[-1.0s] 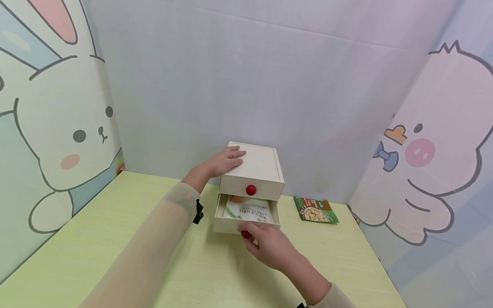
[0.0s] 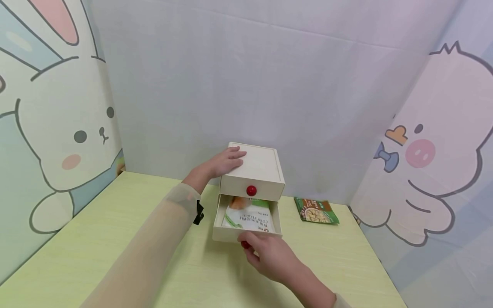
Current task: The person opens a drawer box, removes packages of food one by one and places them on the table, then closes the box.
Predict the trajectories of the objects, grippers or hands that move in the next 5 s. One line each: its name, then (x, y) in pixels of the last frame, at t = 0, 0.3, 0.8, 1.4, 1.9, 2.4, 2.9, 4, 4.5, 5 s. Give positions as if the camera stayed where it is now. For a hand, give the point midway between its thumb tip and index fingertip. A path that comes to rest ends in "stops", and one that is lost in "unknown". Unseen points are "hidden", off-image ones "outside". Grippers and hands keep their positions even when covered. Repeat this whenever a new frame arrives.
right hand: (242, 251) (242, 254) (242, 260) (242, 265) (242, 268) (241, 270) (244, 243) (245, 240) (245, 239) (249, 229)

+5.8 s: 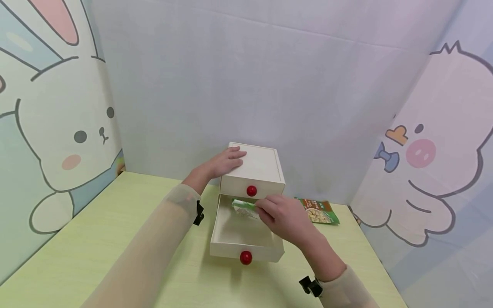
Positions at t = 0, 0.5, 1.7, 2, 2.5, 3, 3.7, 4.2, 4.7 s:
green and white corn starch bag: (251, 210) (263, 213) (341, 222) (354, 236) (355, 246) (341, 245) (338, 248) (342, 248) (342, 248)
right hand: (257, 214) (277, 203) (352, 211) (367, 226) (363, 234) (339, 242) (323, 236) (303, 227) (277, 230)

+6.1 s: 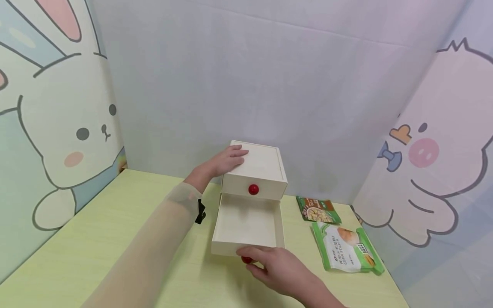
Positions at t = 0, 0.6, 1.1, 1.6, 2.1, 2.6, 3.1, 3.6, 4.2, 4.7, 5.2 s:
white middle drawer with red knob: (248, 229) (248, 226) (247, 223) (248, 219) (248, 215) (248, 211) (248, 207) (249, 205) stops
right hand: (241, 267) (240, 260) (241, 252) (241, 242) (241, 235) (242, 227) (242, 220) (243, 214) (244, 213) (244, 213) (242, 227)

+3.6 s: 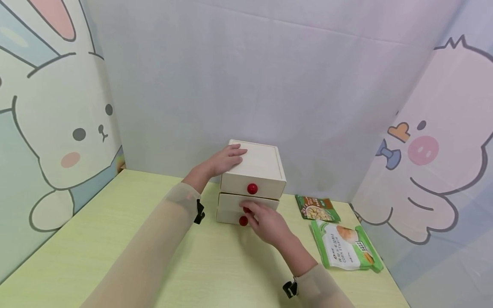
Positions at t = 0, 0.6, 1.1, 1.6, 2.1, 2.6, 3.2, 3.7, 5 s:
white bottom drawer with red knob: (243, 218) (243, 218) (243, 218) (243, 218) (244, 217) (244, 218) (244, 218) (244, 221) (243, 229)
right hand: (242, 214) (243, 212) (243, 213) (242, 227) (240, 227) (240, 227) (241, 228) (240, 234) (239, 252)

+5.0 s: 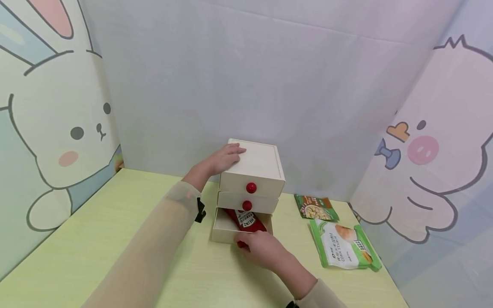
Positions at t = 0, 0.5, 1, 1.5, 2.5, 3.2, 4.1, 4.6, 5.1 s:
white bottom drawer with red knob: (242, 228) (242, 228) (242, 228) (242, 231) (242, 238) (241, 241) stops
red Heinz ketchup pouch: (246, 220) (246, 220) (246, 220) (246, 220) (246, 220) (246, 220) (246, 220) (246, 220) (243, 233)
right hand: (237, 251) (238, 249) (240, 248) (239, 255) (237, 273) (235, 281) (235, 286) (239, 243) (238, 239)

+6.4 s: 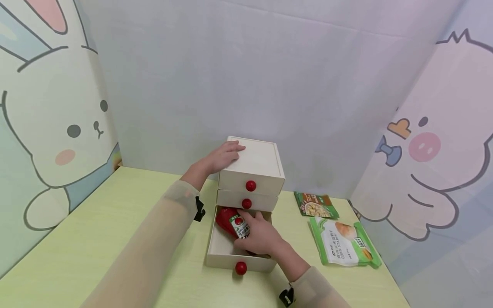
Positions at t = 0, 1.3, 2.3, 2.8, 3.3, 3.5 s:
red Heinz ketchup pouch: (240, 228) (272, 233) (315, 206) (300, 206) (291, 208) (289, 207)
right hand: (236, 229) (271, 238) (315, 206) (300, 205) (291, 209) (289, 208)

